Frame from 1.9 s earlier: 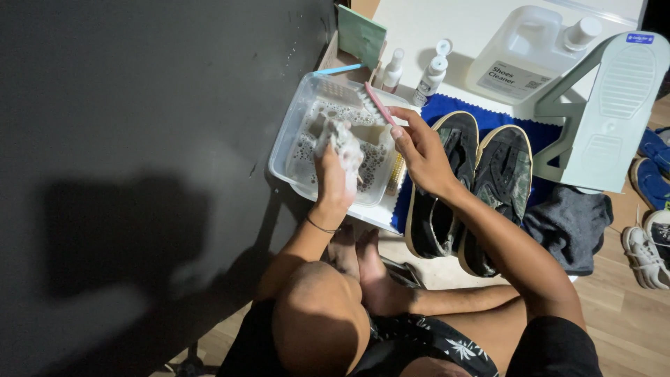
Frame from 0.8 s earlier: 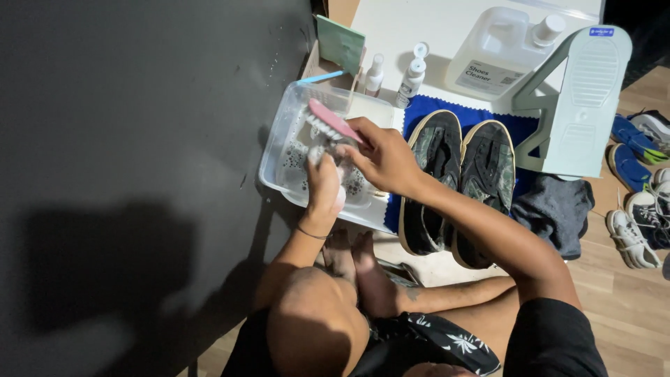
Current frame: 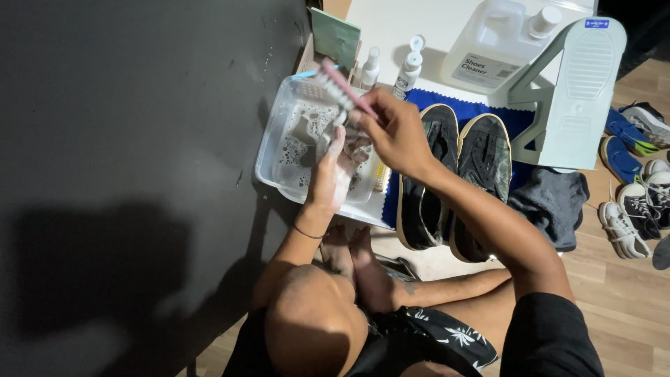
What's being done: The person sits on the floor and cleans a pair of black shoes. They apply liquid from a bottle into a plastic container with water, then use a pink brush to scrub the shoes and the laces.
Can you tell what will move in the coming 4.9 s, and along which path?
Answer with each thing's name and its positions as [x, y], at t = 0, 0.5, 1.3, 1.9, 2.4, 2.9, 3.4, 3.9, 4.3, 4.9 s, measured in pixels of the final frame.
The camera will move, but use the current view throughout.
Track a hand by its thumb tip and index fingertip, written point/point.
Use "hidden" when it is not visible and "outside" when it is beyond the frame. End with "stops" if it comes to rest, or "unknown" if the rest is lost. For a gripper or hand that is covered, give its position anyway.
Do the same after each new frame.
pink scrub brush: [350, 92] [340, 107] [319, 146] [357, 60] [363, 79] [362, 87] [356, 95] [376, 66] [350, 98] [342, 104]
white shoelace: [348, 131] [336, 140] [337, 113] [344, 98] [354, 120] [351, 126] [344, 131] [359, 118] [346, 130] [351, 142]
left hand: [344, 130]/[350, 120] [367, 158]/[349, 124] [356, 166]/[351, 177] [351, 154]/[349, 122] [370, 144]/[330, 97] [355, 137]/[343, 119] [342, 139]/[333, 119] [339, 136]/[321, 108] [352, 134]/[342, 126] [344, 133]/[342, 129]
right hand: [352, 114]/[352, 112] [344, 134]/[347, 104] [336, 157]/[328, 142] [353, 88]/[352, 81] [364, 104]/[365, 121] [367, 114]/[360, 123] [357, 124]/[359, 131] [370, 96]/[369, 104] [352, 122]/[354, 124] [347, 130]/[349, 133]

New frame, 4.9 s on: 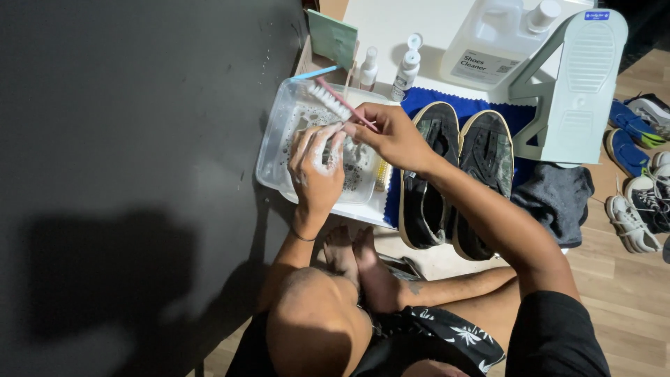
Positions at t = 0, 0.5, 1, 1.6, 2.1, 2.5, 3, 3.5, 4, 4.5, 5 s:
pink scrub brush: [341, 104] [348, 66] [361, 42] [334, 81] [339, 93] [356, 83] [330, 112] [369, 81] [331, 116] [348, 100] [330, 119]
white shoelace: [351, 141] [346, 115] [351, 101] [352, 128] [330, 118] [342, 112] [348, 137] [341, 113] [343, 140] [334, 116] [344, 143]
left hand: [344, 133]/[341, 128] [344, 140]/[351, 135] [340, 149]/[347, 128] [328, 126]/[318, 104] [315, 141]/[322, 138] [327, 128]/[329, 125] [344, 138]/[338, 128] [313, 141]/[318, 132] [332, 135]/[336, 127] [314, 133]/[305, 116] [337, 140]/[339, 136]
right hand: [347, 129]/[349, 132] [361, 89]/[358, 92] [371, 68]/[367, 71] [346, 104]/[350, 110] [351, 113]/[356, 118] [364, 104]/[369, 112] [345, 125]/[350, 128] [377, 101]/[383, 110] [343, 129]/[352, 135] [360, 117]/[365, 124] [343, 131]/[348, 137]

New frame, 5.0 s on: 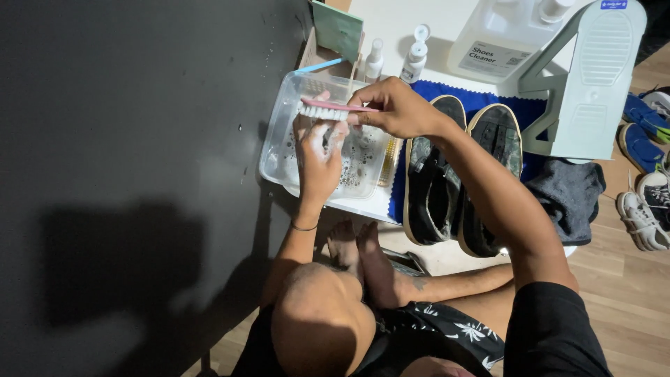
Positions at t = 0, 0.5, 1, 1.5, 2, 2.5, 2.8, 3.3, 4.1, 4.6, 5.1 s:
pink scrub brush: [335, 109] [359, 94] [337, 112] [351, 99] [347, 104] [340, 112] [359, 95] [346, 104] [352, 94] [346, 108] [353, 95]
white shoelace: [350, 134] [340, 117] [347, 138] [326, 117] [348, 141] [342, 135] [331, 118] [342, 129] stops
left hand: [343, 131]/[345, 127] [322, 128]/[329, 137] [340, 129]/[337, 107] [313, 127]/[318, 136] [337, 117]/[323, 101] [336, 121]/[340, 108] [300, 126]/[310, 132] [353, 126]/[349, 120] [309, 117]/[297, 96] [329, 124]/[335, 130] [321, 117]/[316, 100]
right hand: [349, 121]/[354, 127] [367, 111]/[369, 115] [349, 126]/[354, 131] [359, 114]/[360, 118] [353, 117]/[356, 122] [349, 124]/[353, 129] [366, 112]/[365, 115] [356, 122]/[351, 119] [359, 116]/[358, 117] [356, 121]/[356, 124] [359, 114]/[359, 116]

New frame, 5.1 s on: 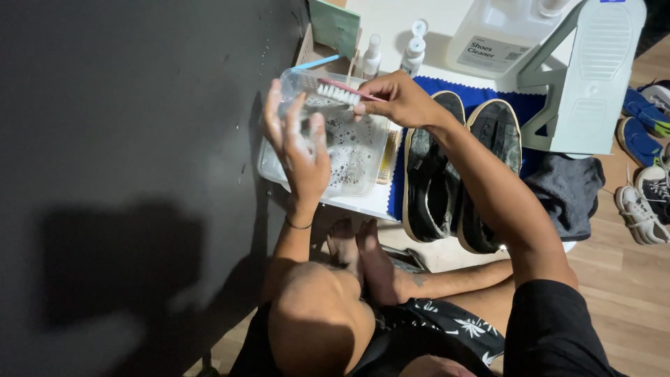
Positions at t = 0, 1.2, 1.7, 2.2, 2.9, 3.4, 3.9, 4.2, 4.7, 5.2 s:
pink scrub brush: [349, 92] [345, 102] [357, 101] [358, 99] [357, 100] [360, 83] [338, 97] [347, 84] [342, 84] [339, 77]
white shoelace: [340, 128] [345, 132] [324, 115] [337, 136] [331, 116] [328, 118] [325, 132] [313, 126] [328, 124] [330, 105]
left hand: [317, 114]/[311, 98] [333, 116]/[326, 105] [306, 114]/[309, 120] [316, 110]/[299, 86] [316, 113]/[315, 111] [317, 113]/[321, 111] [326, 113]/[314, 103] [325, 169]/[321, 133] [334, 127]/[330, 121] [331, 112]/[328, 94]
right hand: [355, 111]/[355, 114] [352, 119]/[353, 122] [363, 118]/[364, 121] [365, 116]/[365, 118] [363, 116]/[365, 120] [360, 106]/[367, 113] [349, 109]/[349, 108] [358, 100]/[355, 100] [350, 104]/[346, 107] [337, 106]/[336, 87]

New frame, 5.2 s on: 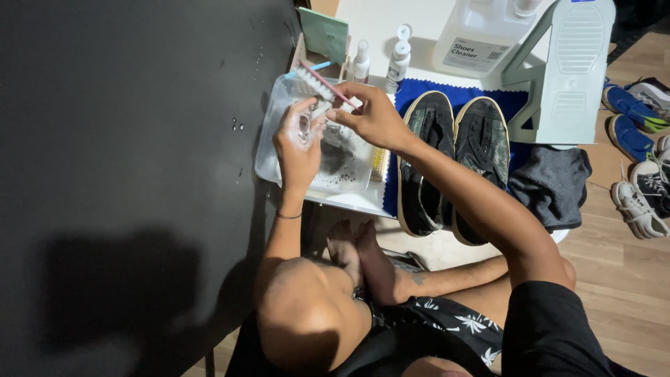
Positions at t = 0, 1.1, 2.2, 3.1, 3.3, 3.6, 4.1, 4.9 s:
pink scrub brush: [327, 86] [315, 52] [299, 124] [329, 67] [315, 98] [334, 91] [325, 60] [316, 92]
white shoelace: [319, 112] [325, 114] [296, 163] [312, 128] [291, 111] [264, 101] [335, 114] [306, 123]
left hand: [320, 118]/[317, 101] [326, 137]/[332, 136] [284, 134]/[302, 164] [317, 124]/[320, 139] [264, 86]/[287, 112] [230, 86]/[257, 93] [320, 123]/[318, 108] [283, 98]/[298, 102]
right hand: [327, 113]/[325, 95] [326, 79]/[320, 76] [311, 169]/[324, 164] [326, 93]/[321, 98] [333, 102]/[330, 130] [344, 121]/[340, 122] [338, 86]/[328, 78] [323, 117]/[321, 115]

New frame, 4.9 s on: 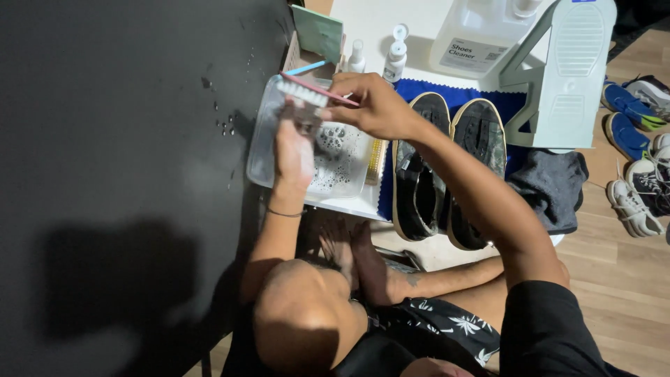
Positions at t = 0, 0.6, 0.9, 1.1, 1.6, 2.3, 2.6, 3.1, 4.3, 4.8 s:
pink scrub brush: [317, 92] [323, 71] [315, 84] [307, 77] [305, 75] [284, 103] [322, 72] [344, 112] [325, 115] [333, 117]
white shoelace: [307, 124] [321, 126] [308, 120] [312, 122] [311, 136] [315, 136] [309, 122] [317, 128] [319, 138] [310, 123]
left hand: [283, 98]/[299, 102] [315, 101]/[327, 111] [279, 97]/[322, 110] [298, 103]/[316, 103] [305, 102]/[310, 102] [295, 109]/[305, 100] [302, 112]/[303, 105] [287, 96]/[306, 96] [285, 108]/[314, 90] [276, 102]/[294, 79]
right hand: [324, 118]/[323, 116] [324, 86]/[328, 104] [320, 114]/[328, 114] [312, 120]/[315, 109] [306, 113]/[313, 101] [304, 122]/[302, 109] [323, 100]/[321, 97] [365, 117]/[350, 125] [342, 135]/[331, 124] [350, 131]/[336, 117]

